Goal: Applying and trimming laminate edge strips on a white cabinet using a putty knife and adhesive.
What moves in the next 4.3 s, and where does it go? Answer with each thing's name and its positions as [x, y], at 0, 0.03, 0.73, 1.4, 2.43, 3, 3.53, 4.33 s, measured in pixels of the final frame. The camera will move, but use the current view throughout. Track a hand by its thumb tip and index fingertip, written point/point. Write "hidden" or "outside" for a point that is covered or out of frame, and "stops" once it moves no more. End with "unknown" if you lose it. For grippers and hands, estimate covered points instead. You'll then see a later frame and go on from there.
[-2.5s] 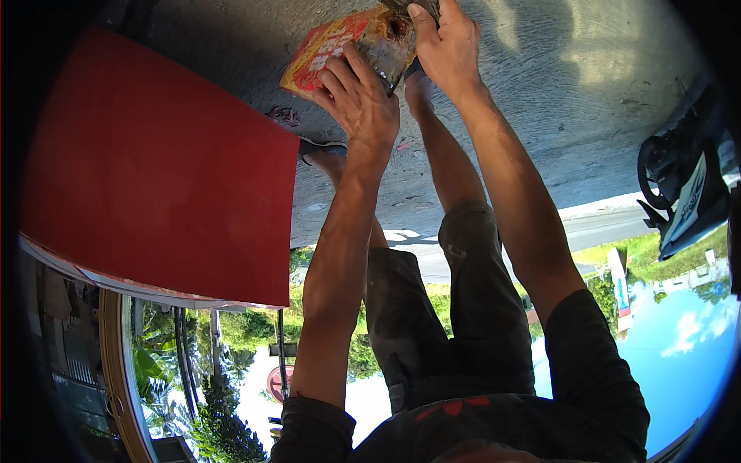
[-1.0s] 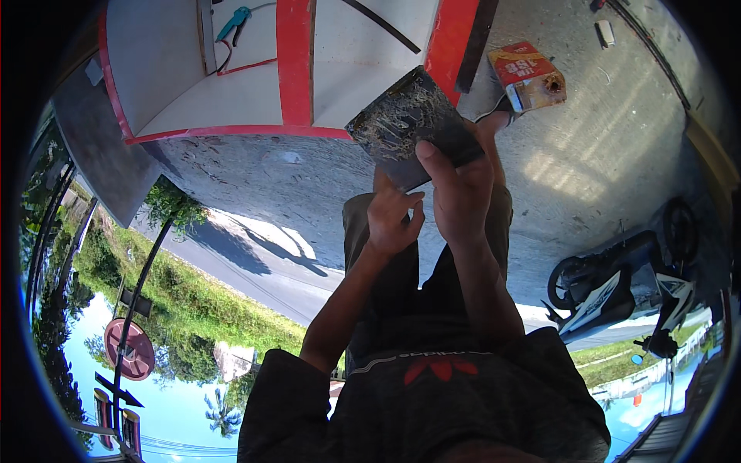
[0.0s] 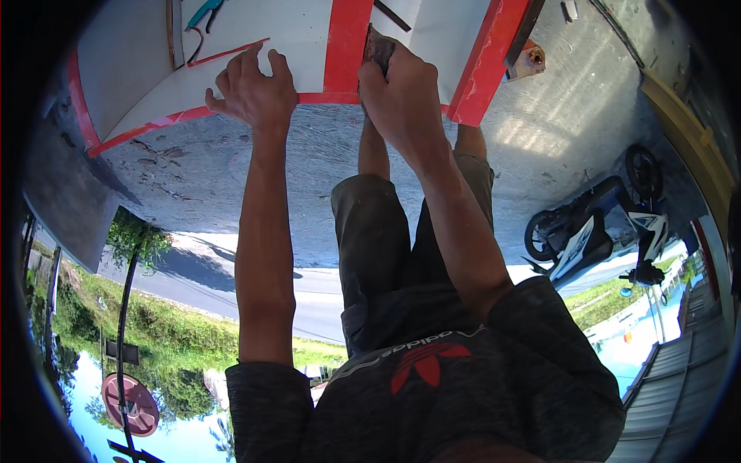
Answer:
dark square putty scraper: [379, 51] [378, 50] [381, 55] [380, 68] [387, 61] [392, 44] [402, 31] hidden
left hand: [274, 53]/[258, 44] [273, 54]/[258, 45] [253, 63]/[246, 58] [250, 66]/[249, 61] [250, 64]/[250, 60] [246, 69]/[246, 65] [259, 69]/[257, 65] [425, 6]/outside
right hand: [376, 65]/[377, 67] [371, 68]/[372, 68] [387, 55]/[386, 63] [396, 63]/[391, 74] [399, 64]/[396, 74] [402, 45]/[399, 55] [413, 28]/[406, 38] unknown

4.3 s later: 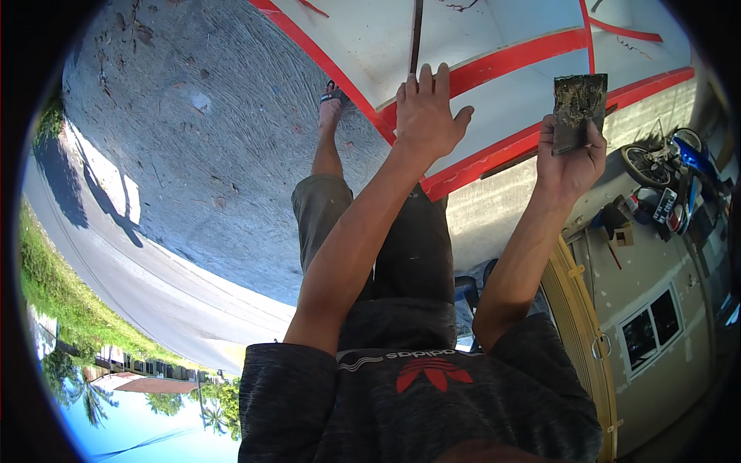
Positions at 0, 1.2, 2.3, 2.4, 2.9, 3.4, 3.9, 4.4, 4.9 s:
dark square putty scraper: [579, 112] [403, 109] [404, 108] [403, 109] [414, 92] [420, 99] [433, 105] [418, 88] [425, 85]
left hand: [466, 108]/[439, 66] outside/[270, 7] outside/[274, 10] outside/[276, 9] outside/[274, 9] outside/[275, 9] outside/[272, 14] outside/[280, 9] outside/[276, 9]
right hand: [596, 127]/[593, 101] [420, 112]/[403, 107] [424, 107]/[407, 100] [423, 108]/[408, 102] [431, 92]/[413, 86] [429, 99]/[417, 98] [446, 101]/[431, 96] [429, 87]/[418, 87] [436, 84]/[423, 84]

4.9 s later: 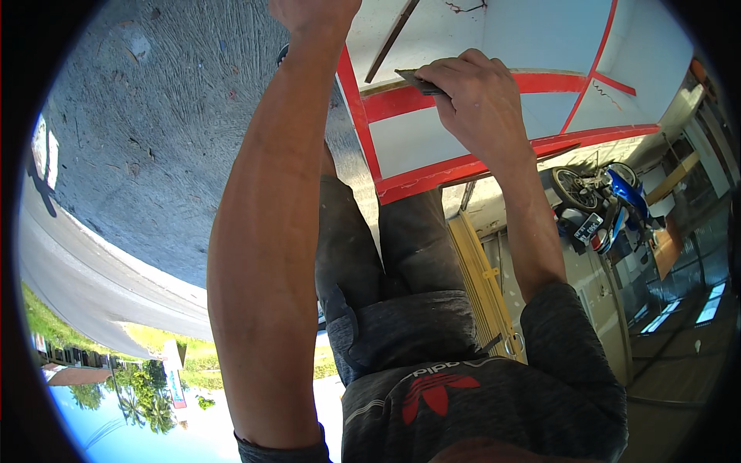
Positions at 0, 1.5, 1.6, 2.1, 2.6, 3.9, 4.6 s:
red and yellow adhesive can: hidden hidden hidden hidden [414, 160] [390, 167] [390, 177]
dark square putty scraper: [424, 83] [399, 100] [419, 90] [421, 101] [395, 224] [383, 179] [364, 162]
left hand: outside outside outside outside outside [344, 145]/[385, 133] [352, 157]/[383, 151]
right hand: [437, 87]/[422, 82] [424, 105]/[417, 102] [443, 95]/[433, 93] [449, 119]/[433, 101] [398, 230]/[400, 226] [387, 182]/[387, 179] [370, 167]/[365, 166]

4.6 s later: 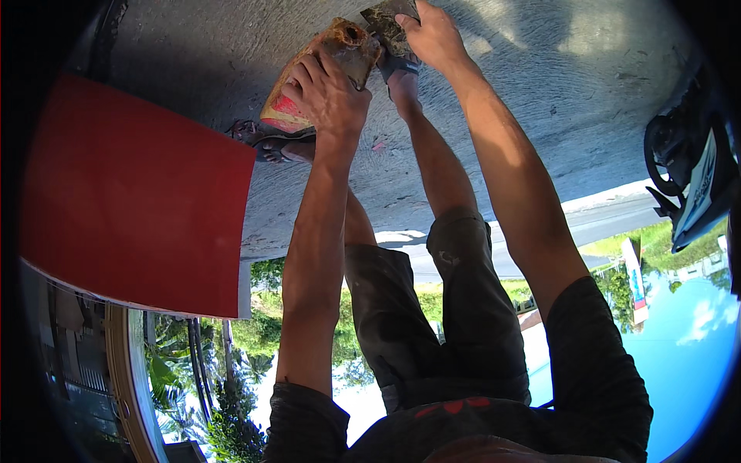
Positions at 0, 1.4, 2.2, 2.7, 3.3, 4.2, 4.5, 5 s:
red and yellow adhesive can: [324, 72] [316, 80] [291, 110] [278, 105] [274, 16] [167, 281] [167, 281] hidden
dark square putty scraper: [393, 27] [387, 33] [325, 45] [364, 33] [557, 17] [104, 325] [86, 303] [118, 308]
left hand: [352, 88]/[317, 45] [358, 99]/[324, 53] [356, 118]/[303, 84] [342, 111]/[277, 84] [350, 26]/[257, 19] [193, 281]/[211, 272] [194, 287]/[213, 277] [197, 289]/[216, 277]
right hand: [400, 15]/[412, 12] [392, 25]/[400, 21] [335, 42]/[349, 35] [390, 37]/[384, 14] [588, 31]/[559, 1] [103, 347]/[83, 316] [79, 320]/[77, 302] [117, 311]/[118, 308]

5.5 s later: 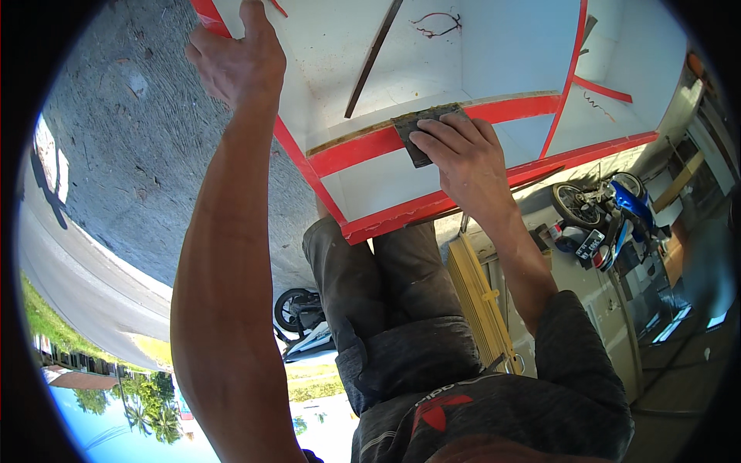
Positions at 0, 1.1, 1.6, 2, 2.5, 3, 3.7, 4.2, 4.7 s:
dark square putty scraper: [426, 132] [429, 118] [409, 116] [413, 102] [381, 115] [369, 120] [463, 109] [476, 89] [505, 89]
left hand: outside/[210, 29] outside/[203, 25] outside/[209, 21] outside/[211, 16] outside/[210, 15] outside/[224, 9] outside/[210, 17] outside/[207, 17] outside/[205, 14]
right hand: [444, 152]/[421, 135] [446, 115]/[430, 110] [426, 115]/[410, 108] [428, 102]/[413, 97] [397, 111]/[380, 104] [383, 114]/[368, 107] [481, 114]/[466, 104] [491, 88]/[476, 81] [524, 93]/[507, 82]

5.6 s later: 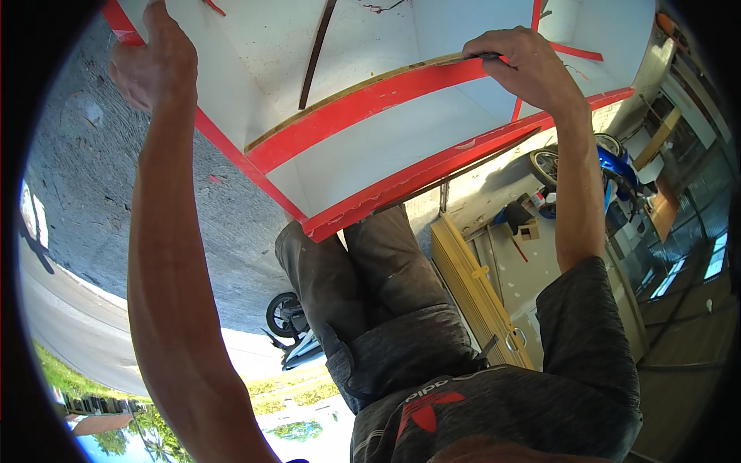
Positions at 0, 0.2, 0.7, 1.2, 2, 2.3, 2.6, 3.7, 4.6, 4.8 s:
dark square putty scraper: [476, 57] [493, 47] [484, 58] [493, 54] [480, 51] [500, 41] [511, 54] [381, 87] [269, 142] [266, 142]
left hand: outside/[138, 36] [160, 2]/[139, 39] [163, 2]/[137, 43] [158, 4]/[139, 43] [147, 9]/[140, 45] [147, 8]/[141, 41] [142, 14]/[136, 49] outside/[137, 32] outside/[147, 22] outside/[151, 18]
right hand: [489, 57]/[468, 47] [517, 53]/[498, 40] [503, 60]/[491, 51] [508, 51]/[494, 44] [498, 51]/[487, 46] [522, 50]/[506, 39] [524, 56]/[510, 43] [398, 77]/[385, 73] [282, 137]/[281, 131] [289, 140]/[282, 132]

